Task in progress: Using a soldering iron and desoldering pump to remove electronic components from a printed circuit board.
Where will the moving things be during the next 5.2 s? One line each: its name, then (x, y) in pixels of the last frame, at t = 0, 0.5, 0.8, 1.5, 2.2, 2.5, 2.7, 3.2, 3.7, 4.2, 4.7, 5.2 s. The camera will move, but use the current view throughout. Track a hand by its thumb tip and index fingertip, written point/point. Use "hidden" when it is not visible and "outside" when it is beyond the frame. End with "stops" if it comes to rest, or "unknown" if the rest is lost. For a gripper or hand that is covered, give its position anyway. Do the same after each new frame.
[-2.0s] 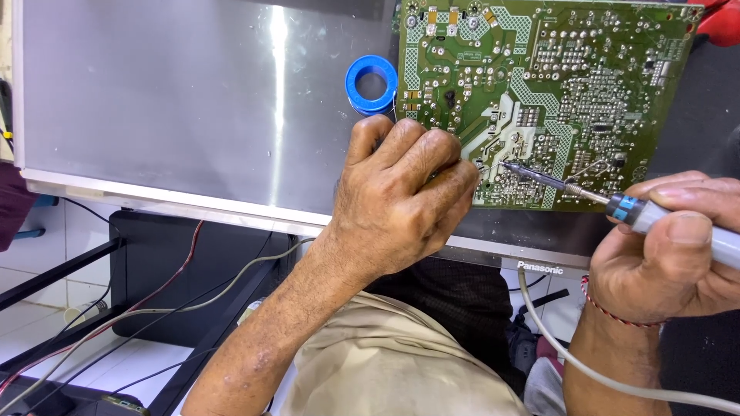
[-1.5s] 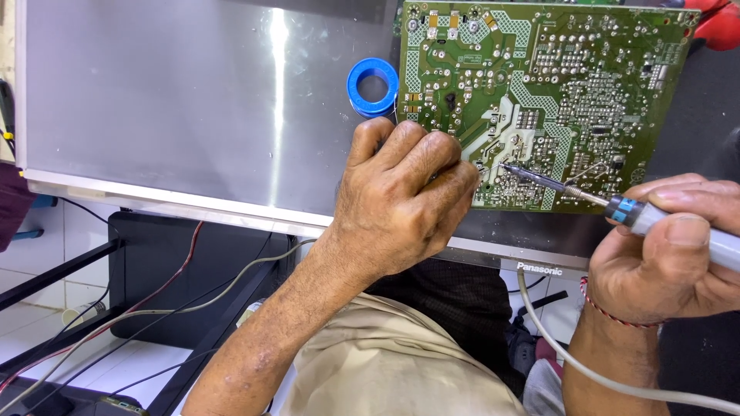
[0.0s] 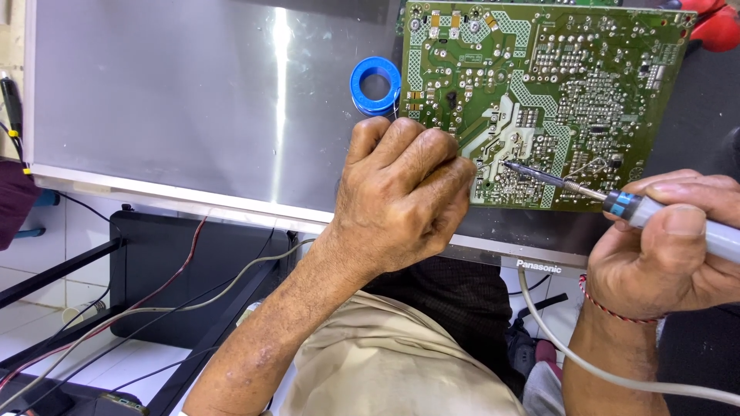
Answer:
left hand: (463, 165)/(464, 171) (461, 168)/(461, 174) (461, 170)/(461, 173) (476, 158)/(470, 162) (478, 155)/(472, 158) (477, 153)/(473, 160) (475, 152)/(473, 161) (478, 151)/(475, 158) (479, 153)/(473, 160) (472, 157)/(467, 163) stops
right hand: (672, 203)/(665, 208) (683, 207)/(666, 205) (686, 206)/(666, 207) (686, 207)/(673, 208) (695, 204)/(670, 204) (691, 204)/(670, 202) (692, 204)/(671, 202) (696, 204)/(673, 208) (693, 206)/(674, 206) (696, 209)/(674, 209) (686, 206)/(668, 206) (689, 207)/(668, 207)

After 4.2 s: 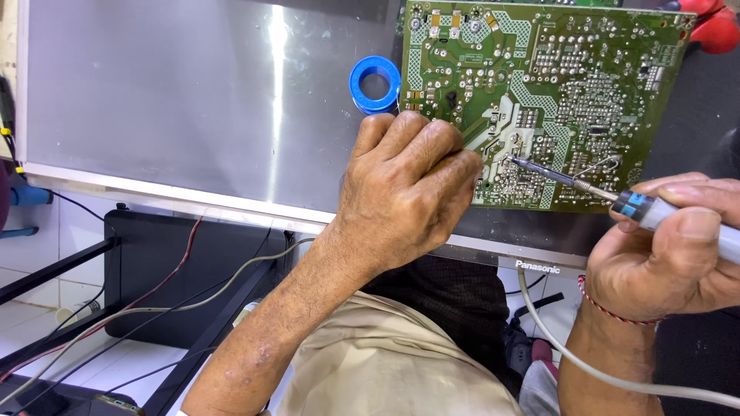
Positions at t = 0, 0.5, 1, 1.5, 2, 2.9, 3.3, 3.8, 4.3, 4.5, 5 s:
soldering iron with grey-blue handle: (631, 206) (625, 204) (625, 204) (626, 204) (625, 204) (649, 203) (650, 201) (640, 198) stops
thin silver solder wire: (488, 158) (490, 159) (490, 158) (491, 159) (490, 159) (494, 145) (507, 143) stops
left hand: (472, 157)/(467, 164) (476, 157)/(470, 164) (471, 154)/(469, 164) (475, 154)/(469, 164) (470, 154)/(469, 164) (472, 144)/(471, 145) (484, 130)/(485, 144) (479, 130)/(484, 147) (483, 130)/(487, 147) (481, 129)/(483, 149) (488, 130)/(485, 150)
right hand: (695, 210)/(673, 210) (685, 207)/(667, 207) (688, 208)/(667, 208) (686, 207)/(668, 208) (686, 207)/(668, 207) (715, 210)/(690, 210) (720, 206)/(690, 202) (709, 203)/(687, 200) (709, 205)/(690, 201) stops

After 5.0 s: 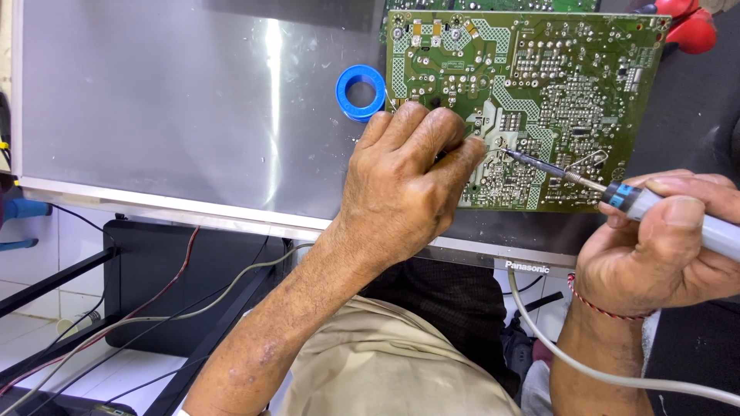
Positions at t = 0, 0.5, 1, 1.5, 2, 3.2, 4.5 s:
soldering iron with grey-blue handle: (621, 196) (622, 197) (623, 197) (630, 199) (620, 197) (597, 193) (597, 194)
thin silver solder wire: (493, 148) (492, 148) (460, 150) (431, 154) (436, 154) (459, 154) (461, 154)
left hand: (469, 135)/(467, 155) (467, 133)/(469, 152) (449, 158)/(439, 150) (421, 162)/(411, 157) (421, 171)/(422, 158) (452, 152)/(439, 159) (448, 146)/(439, 159)
right hand: (680, 200)/(674, 198) (685, 203)/(667, 202) (685, 202)/(669, 201) (692, 203)/(667, 203) (671, 201)/(656, 203) (652, 194)/(639, 195) (645, 194)/(639, 199)

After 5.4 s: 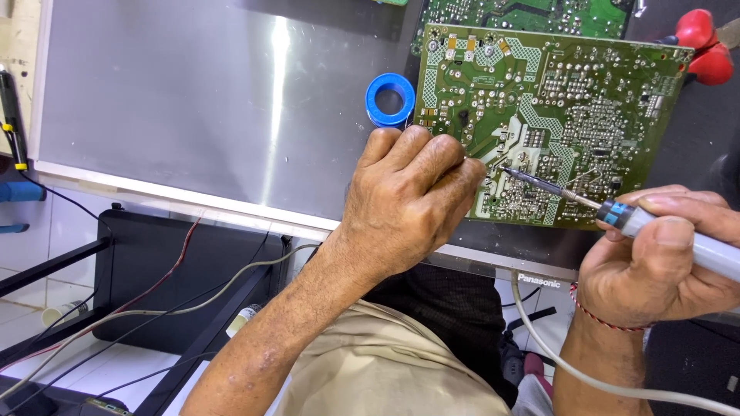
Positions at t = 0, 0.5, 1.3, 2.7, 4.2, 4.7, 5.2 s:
right hand: (668, 218)/(662, 222) (670, 219)/(661, 220) (674, 219)/(659, 216) (691, 224)/(674, 221) (680, 216)/(667, 214) stops

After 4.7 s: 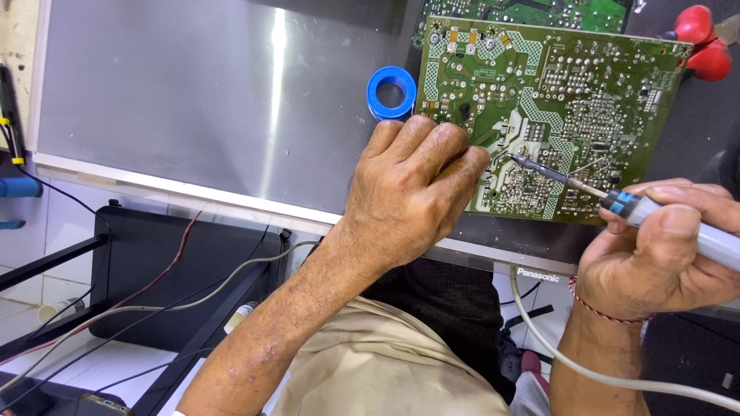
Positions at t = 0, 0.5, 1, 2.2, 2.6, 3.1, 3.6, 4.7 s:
soldering iron with grey-blue handle: (621, 203) (620, 204) (624, 204) (610, 207) (607, 207) (606, 208) (607, 207) (615, 203)
thin silver solder wire: (496, 156) (495, 154) (472, 155) (473, 157) (473, 158) (474, 158) (475, 158) (483, 149)
left hand: (479, 150)/(474, 159) (481, 149)/(475, 156) (455, 163)/(455, 153) (429, 144)/(452, 152) (427, 144)/(453, 155) (427, 145)/(453, 155) (429, 146)/(455, 154) (439, 144)/(461, 149)
right hand: (675, 207)/(663, 203) (677, 207)/(664, 206) (680, 210)/(669, 206) (665, 212)/(648, 213) (658, 211)/(648, 209) (659, 213)/(647, 208) (657, 215)/(648, 207) (673, 211)/(661, 204)

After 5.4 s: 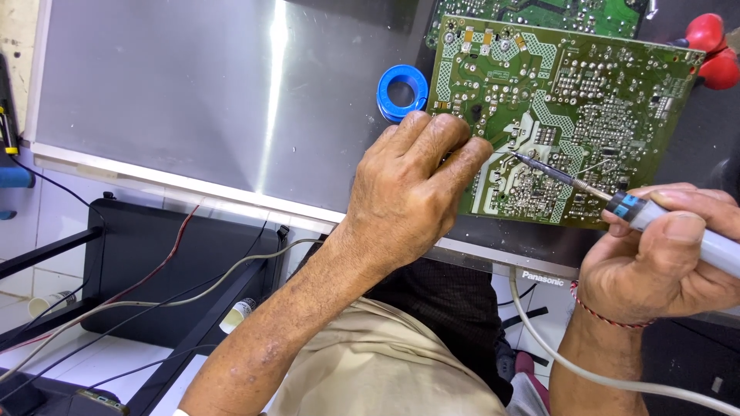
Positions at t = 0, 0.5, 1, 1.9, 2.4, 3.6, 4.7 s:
soldering iron with grey-blue handle: (624, 207) (622, 207) (625, 208) (623, 208) (625, 208) (629, 206) (614, 219)
thin silver solder wire: (499, 151) (500, 153) (501, 152) (499, 153) (500, 153) (493, 143) (484, 183)
left hand: (454, 144)/(480, 150) (457, 147)/(480, 152) (461, 145)/(481, 151) (461, 146)/(480, 152) (462, 143)/(479, 152) (470, 144)/(473, 140) (464, 177)/(460, 189)
right hand: (681, 213)/(672, 209) (678, 212)/(667, 208) (682, 216)/(668, 208) (677, 215)/(666, 213) (684, 217)/(672, 209) (685, 217)/(677, 207) (669, 223)/(656, 227)

